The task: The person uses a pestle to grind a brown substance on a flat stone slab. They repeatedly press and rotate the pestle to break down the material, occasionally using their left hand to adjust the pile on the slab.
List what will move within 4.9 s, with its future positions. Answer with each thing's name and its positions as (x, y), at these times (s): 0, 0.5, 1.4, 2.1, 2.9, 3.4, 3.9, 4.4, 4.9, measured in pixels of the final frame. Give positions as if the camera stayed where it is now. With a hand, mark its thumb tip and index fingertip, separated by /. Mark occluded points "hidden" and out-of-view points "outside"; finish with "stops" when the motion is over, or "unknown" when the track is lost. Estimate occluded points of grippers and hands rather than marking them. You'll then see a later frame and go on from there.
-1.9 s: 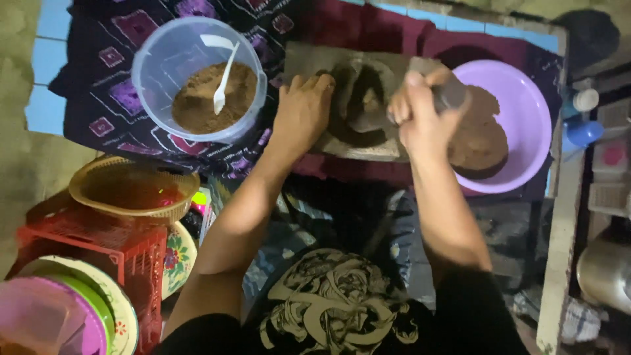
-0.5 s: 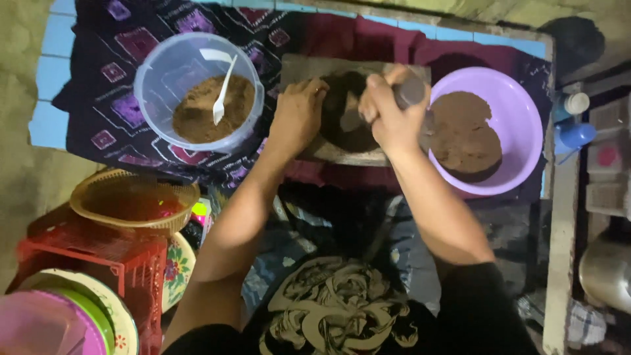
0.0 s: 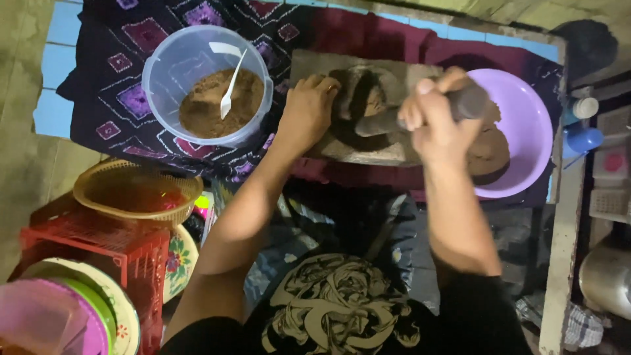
dark stone pestle: (419, 114) (412, 109) (412, 107) (417, 94) (416, 102) (429, 94) (414, 107) (446, 108) (431, 100)
left hand: (333, 89)/(337, 90) (334, 89)/(338, 90) (333, 91)/(338, 89) (334, 88)/(344, 80) (333, 88)/(344, 83) (334, 90)/(346, 82) (349, 98)/(356, 100) (354, 100)/(356, 97) (341, 110)/(360, 98)
right hand: (423, 85)/(437, 92) (407, 82)/(416, 96) (414, 74)/(422, 100) (415, 63)/(419, 81) (417, 68)/(426, 82) (436, 61)/(437, 81) (411, 76)/(418, 97) (452, 76)/(448, 103) (434, 65)/(432, 92)

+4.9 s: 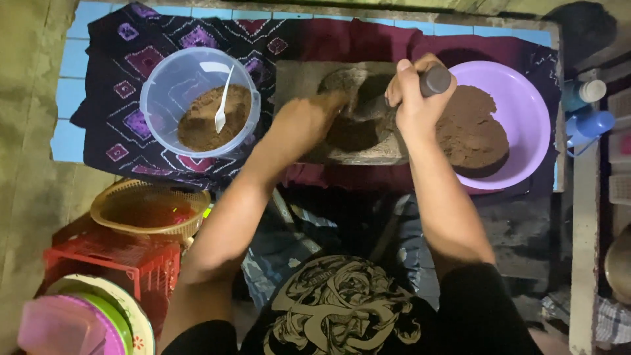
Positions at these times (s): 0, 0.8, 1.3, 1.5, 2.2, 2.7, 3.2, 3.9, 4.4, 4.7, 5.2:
dark stone pestle: (404, 95) (407, 100) (436, 93) (417, 99) (404, 107) (400, 105) (412, 108) (375, 109) (392, 113) (385, 110) (384, 116)
left hand: (325, 113)/(342, 100) (331, 110)/(331, 105) (326, 126)/(333, 124) (327, 121)/(331, 112) (319, 96)/(319, 99) (317, 94)/(319, 96) (315, 94)/(319, 98) (312, 89)/(324, 76) (310, 88)/(321, 84) (310, 91)/(323, 83) (314, 92)/(323, 87)
right hand: (403, 60)/(405, 87) (412, 68)/(414, 87) (414, 65)/(427, 89) (406, 73)/(415, 85) (409, 83)/(417, 96) (407, 75)/(414, 95) (414, 81)/(426, 90) (376, 96)/(383, 104) (391, 88)/(400, 98) (371, 84)/(386, 106) (390, 96)/(396, 115)

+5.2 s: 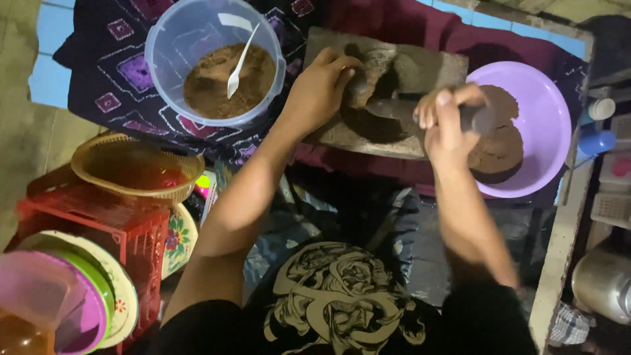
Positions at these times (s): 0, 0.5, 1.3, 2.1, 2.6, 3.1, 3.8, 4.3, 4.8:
dark stone pestle: (430, 113) (432, 127) (427, 136) (430, 107) (441, 121) (449, 143) (479, 147) (440, 137) (427, 132)
left hand: (351, 71)/(360, 67) (351, 73)/(356, 74) (351, 74)/(361, 68) (343, 71)/(361, 57) (344, 65)/(362, 60) (346, 68)/(363, 66) (350, 74)/(359, 74) (352, 74)/(361, 75) (354, 75)/(373, 67)
right hand: (442, 93)/(443, 114) (443, 118)/(446, 129) (439, 141)/(470, 156) (431, 90)/(440, 101) (453, 100)/(460, 114) (468, 136)/(478, 146) (492, 124)/(468, 149) (444, 128)/(447, 140) (434, 117)/(441, 133)

